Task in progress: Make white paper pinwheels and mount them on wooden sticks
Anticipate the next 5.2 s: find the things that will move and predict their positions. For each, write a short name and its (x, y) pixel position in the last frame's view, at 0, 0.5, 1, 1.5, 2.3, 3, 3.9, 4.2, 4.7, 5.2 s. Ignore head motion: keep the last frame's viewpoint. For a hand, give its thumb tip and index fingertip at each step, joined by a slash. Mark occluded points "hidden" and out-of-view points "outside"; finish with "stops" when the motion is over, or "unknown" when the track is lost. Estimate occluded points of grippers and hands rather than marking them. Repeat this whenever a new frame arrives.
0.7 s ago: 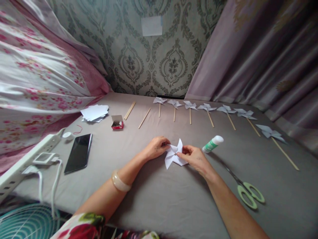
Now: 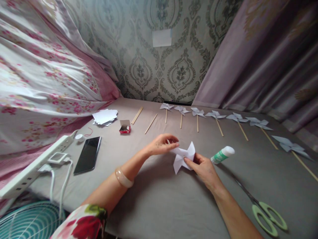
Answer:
white paper pinwheel: (183, 157) (182, 159) (183, 159) (206, 142) (230, 125) (224, 123) (223, 121) (223, 121) (222, 122) (205, 111)
thin wooden stick: (151, 123) (153, 119) (160, 114) (175, 126) (200, 110) (200, 111) (199, 112) (199, 113) (197, 112) (192, 127)
left hand: (177, 144)/(178, 142) (156, 116)/(153, 115) (163, 113)/(161, 115) (184, 113)/(182, 111) (207, 121)/(207, 117) (210, 124)/(212, 120) (211, 126)/(214, 122) (211, 126)/(213, 122) (211, 125)/(214, 123) (201, 122)/(198, 120)
right hand: (183, 158)/(183, 157) (182, 159)/(180, 157) (184, 158)/(180, 156) (207, 145)/(204, 141) (227, 116)/(213, 124) (220, 114)/(214, 124) (220, 113)/(216, 126) (224, 114)/(217, 126) (218, 115)/(216, 124) (205, 114)/(205, 111)

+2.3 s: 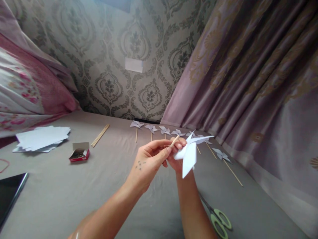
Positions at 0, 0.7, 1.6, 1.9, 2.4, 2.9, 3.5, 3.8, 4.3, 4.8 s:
white paper pinwheel: (191, 150) (187, 149) (186, 148) (186, 148) (185, 148) (173, 137) (163, 142) (162, 143) stops
thin wooden stick: (171, 145) (171, 146) (170, 147) (169, 147) (168, 147) (164, 156) (161, 163) stops
left hand: (176, 149)/(175, 144) (177, 151)/(179, 147) (179, 153)/(180, 149) (178, 153)/(180, 149) (179, 152)/(180, 150) (171, 148)/(168, 145) (156, 149)/(157, 147) (150, 138)/(152, 134) (161, 149)/(160, 144) (163, 149)/(163, 147)
right hand: (188, 143)/(179, 149) (184, 141)/(180, 150) (184, 141)/(182, 151) (186, 143)/(182, 151) (183, 143)/(182, 149) (172, 140)/(172, 136) (163, 143)/(163, 140) (162, 144)/(163, 141) (161, 148)/(162, 146) (162, 148)/(163, 146)

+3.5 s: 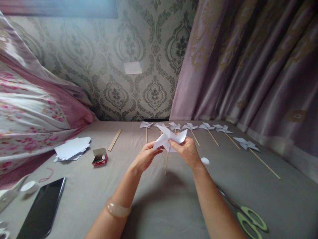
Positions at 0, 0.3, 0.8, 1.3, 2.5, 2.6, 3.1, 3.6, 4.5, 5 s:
white paper pinwheel: (169, 139) (168, 140) (166, 143) (168, 142) (170, 144) (171, 144) (170, 144) (189, 132) (199, 130) (196, 129)
thin wooden stick: (166, 161) (167, 161) (166, 162) (165, 163) (166, 164) (166, 163) (166, 163) (177, 149) (189, 153) (187, 151)
left hand: (163, 147)/(164, 145) (153, 137)/(157, 133) (165, 146)/(165, 142) (168, 147)/(169, 144) (171, 150)/(171, 147) (171, 150)/(170, 148) (171, 148)/(170, 146) (175, 160)/(174, 153) (186, 173)/(184, 173) (183, 170)/(183, 169)
right hand: (168, 140)/(168, 137) (167, 142)/(168, 138) (166, 146)/(167, 144) (168, 145)/(169, 143) (169, 147)/(172, 148) (169, 147)/(172, 148) (168, 145)/(170, 146) (189, 134)/(187, 130) (199, 130)/(197, 129) (196, 128)/(195, 130)

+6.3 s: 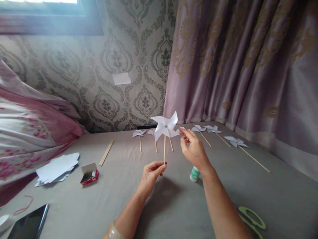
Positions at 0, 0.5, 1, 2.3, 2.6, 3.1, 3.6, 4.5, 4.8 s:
white paper pinwheel: (165, 126) (163, 125) (168, 127) (176, 130) stops
thin wooden stick: (164, 148) (164, 147) (166, 149) (170, 152) (169, 151) stops
right hand: (183, 138)/(178, 130) (174, 146)/(167, 142) (177, 158)/(167, 159) (192, 144)/(189, 132) (187, 146)/(182, 142) (186, 146)/(181, 144) (189, 141)/(185, 132) (184, 146)/(178, 142) (178, 166)/(169, 161)

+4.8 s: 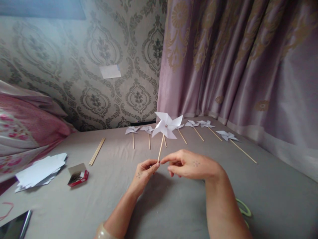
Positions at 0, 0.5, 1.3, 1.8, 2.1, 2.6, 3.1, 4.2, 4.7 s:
white paper pinwheel: (166, 125) (170, 127) (167, 126) (168, 126) (168, 126) (154, 122) (135, 124) (146, 120) (215, 107)
thin wooden stick: (161, 146) (164, 148) (162, 146) (162, 146) (163, 147) (154, 144) (144, 142) (155, 144) (219, 132)
left hand: (161, 164)/(162, 163) (162, 165)/(163, 165) (162, 164)/(162, 163) (162, 165)/(162, 164) (162, 165)/(162, 164) (159, 161)/(159, 160) (153, 158)/(152, 155) (154, 161)/(157, 159) (150, 157)/(151, 158)
right hand: (170, 163)/(161, 158) (186, 136)/(186, 119) (178, 157)/(171, 156) (175, 158)/(167, 156) (182, 140)/(179, 134) (162, 167)/(160, 173) (150, 158)/(151, 158) (159, 163)/(160, 163) (224, 154)/(221, 152)

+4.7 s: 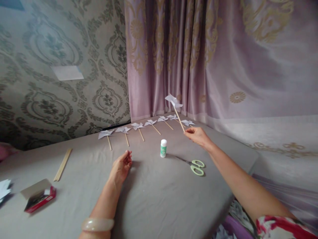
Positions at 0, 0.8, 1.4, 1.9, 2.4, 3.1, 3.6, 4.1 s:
white paper pinwheel: (173, 102) (180, 124) stops
thin wooden stick: (179, 119) (188, 134) stops
right hand: (184, 133)/(183, 133) (195, 142)/(194, 142) stops

